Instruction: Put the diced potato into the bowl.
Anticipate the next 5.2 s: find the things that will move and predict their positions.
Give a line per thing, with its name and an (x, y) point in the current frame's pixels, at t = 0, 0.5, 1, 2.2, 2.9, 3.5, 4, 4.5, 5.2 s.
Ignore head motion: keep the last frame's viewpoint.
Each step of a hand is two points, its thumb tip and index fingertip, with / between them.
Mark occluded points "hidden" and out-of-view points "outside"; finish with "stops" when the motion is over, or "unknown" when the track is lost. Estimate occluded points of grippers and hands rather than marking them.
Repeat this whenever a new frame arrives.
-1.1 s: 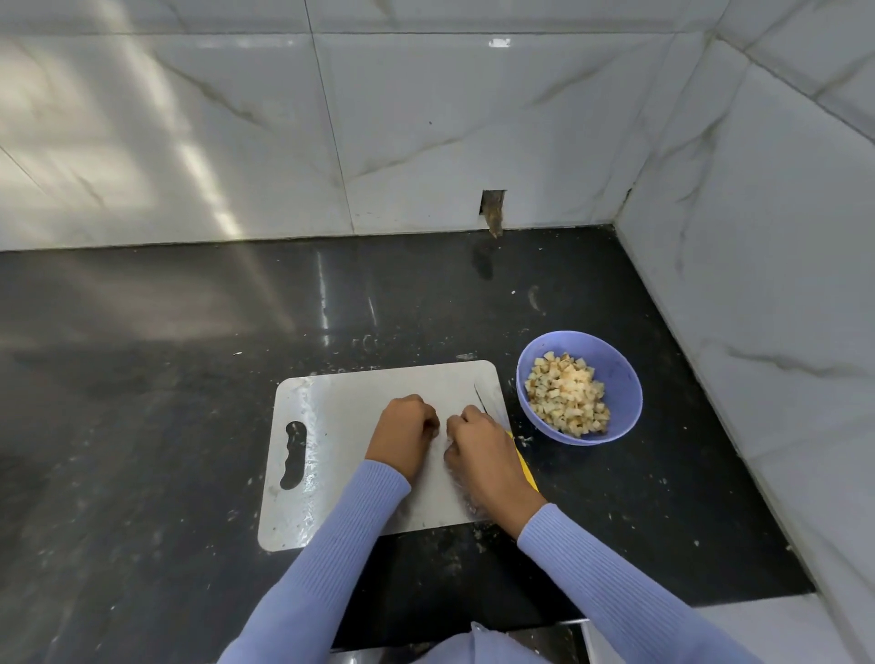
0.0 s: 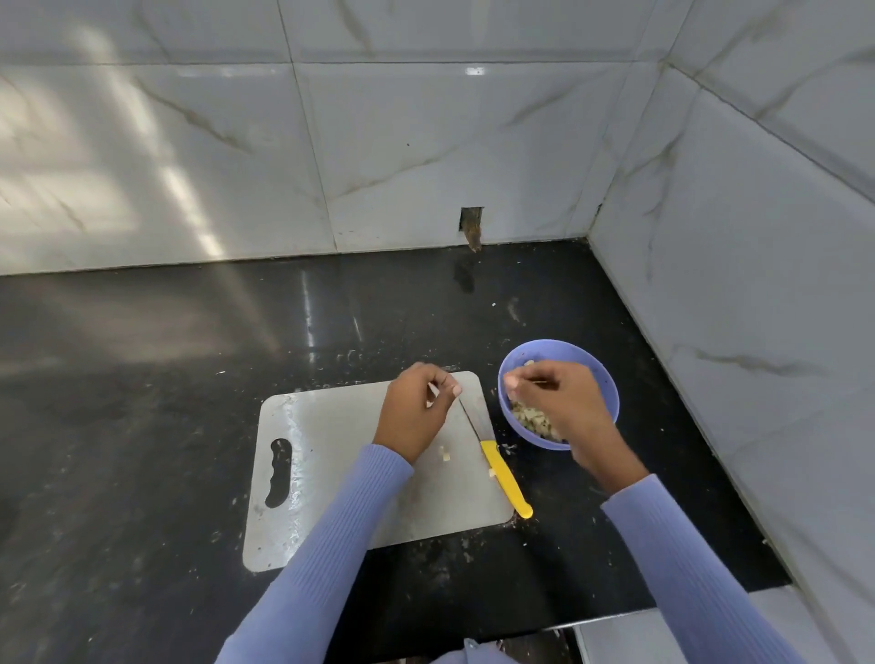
small diced potato bits: (444, 453) (444, 453) (444, 453) (444, 453) (434, 452) (462, 420) (544, 384) hidden hidden
left hand: (454, 383)/(453, 389) (550, 383)/(552, 380) (515, 383)/(519, 379) (482, 392)/(487, 388) (427, 443)/(435, 432) (444, 451)/(442, 426) (451, 446)/(446, 443) (450, 437)/(454, 435) (544, 388)/(552, 369)
right hand: (513, 375)/(508, 377) (573, 376)/(569, 366) (546, 383)/(542, 376) (527, 398)/(523, 392) (451, 454)/(439, 440) (463, 423)/(457, 422) (559, 381)/(545, 377) (559, 392)/(550, 390) (585, 395)/(583, 385)

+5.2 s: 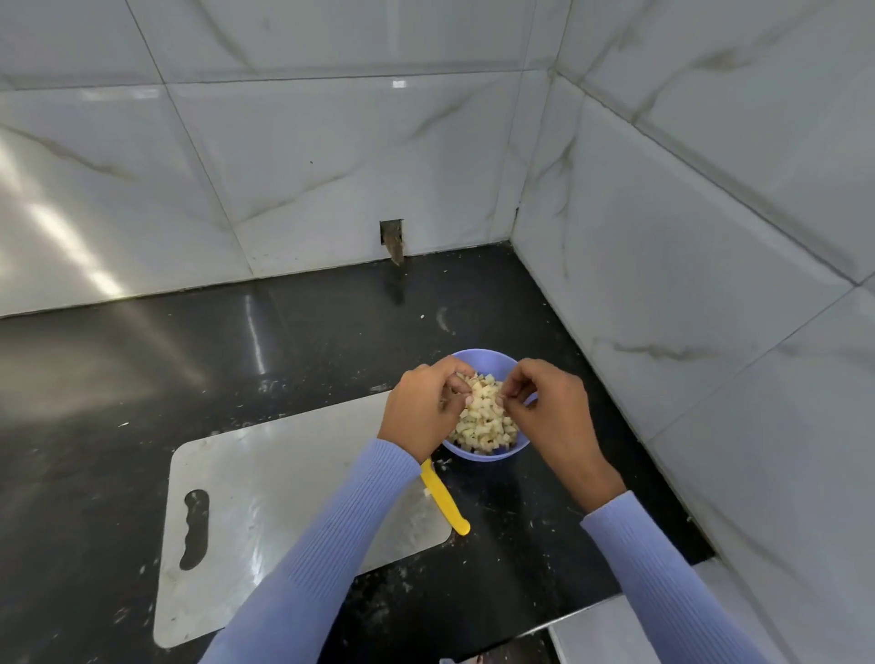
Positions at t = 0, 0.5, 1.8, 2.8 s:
yellow-handled knife: (432, 479) (432, 479) (429, 480) (400, 458)
small potato cube: (427, 493) (427, 493) (409, 468) (452, 447)
left hand: (466, 400)/(471, 380) (411, 420)/(414, 413) (378, 466)/(387, 463) (413, 486)/(409, 446)
right hand: (506, 402)/(501, 393) (451, 459)/(446, 459) (400, 476)/(395, 464) (451, 445)/(453, 439)

